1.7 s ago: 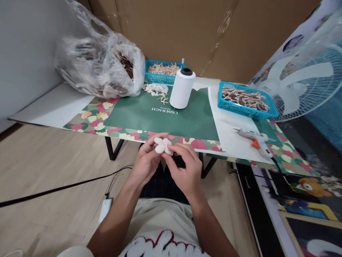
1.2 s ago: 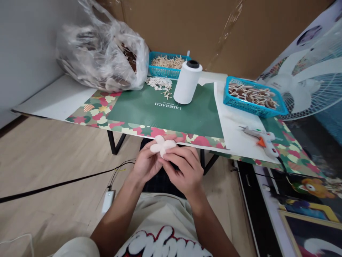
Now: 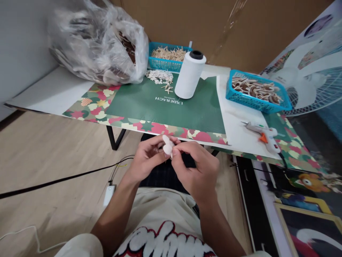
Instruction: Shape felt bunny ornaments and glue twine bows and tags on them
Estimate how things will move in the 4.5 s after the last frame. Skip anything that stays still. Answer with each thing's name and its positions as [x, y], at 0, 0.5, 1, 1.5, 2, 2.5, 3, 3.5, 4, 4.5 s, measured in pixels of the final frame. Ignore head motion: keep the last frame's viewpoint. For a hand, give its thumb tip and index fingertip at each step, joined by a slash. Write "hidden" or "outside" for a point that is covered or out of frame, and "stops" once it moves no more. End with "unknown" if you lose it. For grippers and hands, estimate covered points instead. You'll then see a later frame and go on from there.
brown and white felt bunny: [168, 146] [169, 147] [165, 153] [174, 152] [178, 155] [178, 151] [182, 156] [188, 154] [190, 148] [191, 151]
left hand: [173, 154]/[177, 140] [169, 150]/[174, 142] [164, 158]/[176, 144] [169, 158]/[179, 142] [172, 160]/[182, 146] [171, 157]/[180, 143] [175, 160]/[185, 146] [182, 159]/[184, 149] [187, 153]/[181, 150] [185, 151]/[184, 147]
right hand: [178, 149]/[174, 153] [186, 152]/[181, 155] [171, 159]/[167, 149] [178, 157]/[178, 153] [179, 157]/[176, 158] [183, 156]/[181, 159] [185, 155]/[183, 157] [189, 157]/[186, 161] [185, 161]/[184, 164] [190, 149]/[186, 150]

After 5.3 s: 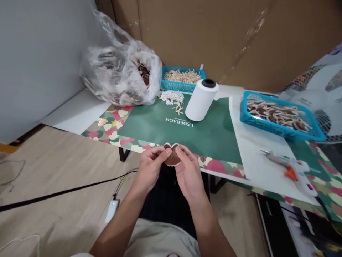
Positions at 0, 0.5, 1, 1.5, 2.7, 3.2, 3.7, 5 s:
brown and white felt bunny: [172, 155] [123, 122] stops
large white thread spool: [201, 100] [201, 100] [201, 100] [201, 100] [201, 100] [201, 100] [200, 99] [207, 86]
left hand: [173, 151]/[171, 157] [114, 120]/[116, 119] [116, 129]/[117, 127] [117, 130]/[120, 124] [168, 137]/[167, 132] [171, 130]/[168, 114] [201, 115]/[195, 96] [205, 102]/[199, 81]

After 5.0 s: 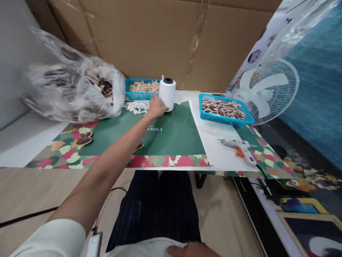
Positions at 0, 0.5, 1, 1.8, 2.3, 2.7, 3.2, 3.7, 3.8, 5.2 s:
brown and white felt bunny: [138, 147] [138, 147] [140, 150] [142, 155] [142, 155] [143, 153] [144, 153] [143, 155] [143, 154] [173, 165]
left hand: [169, 109]/[160, 92] [127, 142]/[126, 140] [140, 154]/[141, 146] [146, 161]/[147, 154] [147, 160]/[146, 153] [149, 160]/[148, 157] [147, 158]/[145, 159] [143, 157]/[142, 157] [144, 157]/[144, 156] [176, 173]/[176, 171]

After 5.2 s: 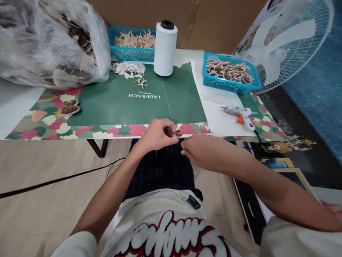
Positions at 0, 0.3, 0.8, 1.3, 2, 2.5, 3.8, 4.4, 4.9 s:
brown and white felt bunny: [172, 132] [168, 132] [167, 130] [173, 126] [170, 125] [172, 122] [173, 118] [172, 117] [174, 119]
left hand: [175, 139]/[175, 137] [177, 140]/[176, 137] [174, 137]/[173, 131] [178, 133]/[177, 129] [179, 131]/[177, 127] [181, 128]/[175, 121] [179, 118]/[170, 112] [181, 117]/[174, 115] [182, 121]/[175, 116]
right hand: [183, 149]/[191, 156] [180, 138]/[179, 144] [177, 121]/[179, 128] [174, 114]/[175, 120] [179, 128]/[176, 134] [180, 115]/[179, 121] [178, 126]/[178, 132] [179, 110]/[178, 116] [181, 126]/[182, 133]

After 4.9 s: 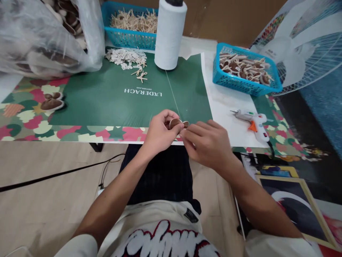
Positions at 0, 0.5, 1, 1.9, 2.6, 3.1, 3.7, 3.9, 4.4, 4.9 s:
brown and white felt bunny: [177, 125] [175, 125] [173, 122] [171, 119] [171, 119] [170, 118] [169, 121] [166, 122] [166, 123] [168, 124]
left hand: [185, 127]/[178, 121] [184, 126]/[174, 120] [181, 122]/[173, 119] [177, 115]/[168, 112] [176, 114]/[168, 113] [174, 114]/[165, 112] [178, 116]/[167, 114] [177, 124]/[169, 116] [174, 125]/[168, 118] [173, 126]/[169, 120]
right hand: [185, 134]/[185, 142] [182, 118]/[182, 124] [185, 126]/[184, 135] [176, 122]/[175, 129] [181, 124]/[179, 121] [181, 119]/[178, 121] [174, 115]/[176, 118] [175, 120]/[176, 122] [174, 120]/[175, 123] [177, 102]/[176, 112]

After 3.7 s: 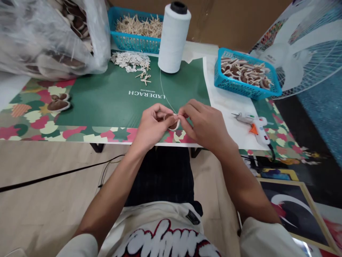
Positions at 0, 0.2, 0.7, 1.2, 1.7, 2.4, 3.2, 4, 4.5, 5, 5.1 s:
brown and white felt bunny: [173, 122] [170, 123] [171, 124] [172, 125] [166, 113] [164, 98] [157, 87] [161, 118] [162, 129] [167, 132] [166, 133]
left hand: [182, 118]/[171, 115] [181, 125]/[173, 117] [178, 126]/[172, 119] [177, 127]/[173, 122] [169, 113]/[165, 109] [169, 94]/[161, 95] [161, 81]/[152, 86] [161, 117]/[155, 116] [164, 126]/[165, 125] [162, 124]/[170, 126] [169, 131]/[167, 126]
right hand: [179, 116]/[180, 119] [179, 121]/[179, 123] [178, 122]/[179, 124] [181, 104]/[180, 114] [166, 88]/[166, 88] [170, 94]/[169, 100] [162, 71]/[160, 93] [167, 117]/[162, 114] [167, 122]/[161, 125] [175, 122]/[167, 128] [175, 124]/[165, 132]

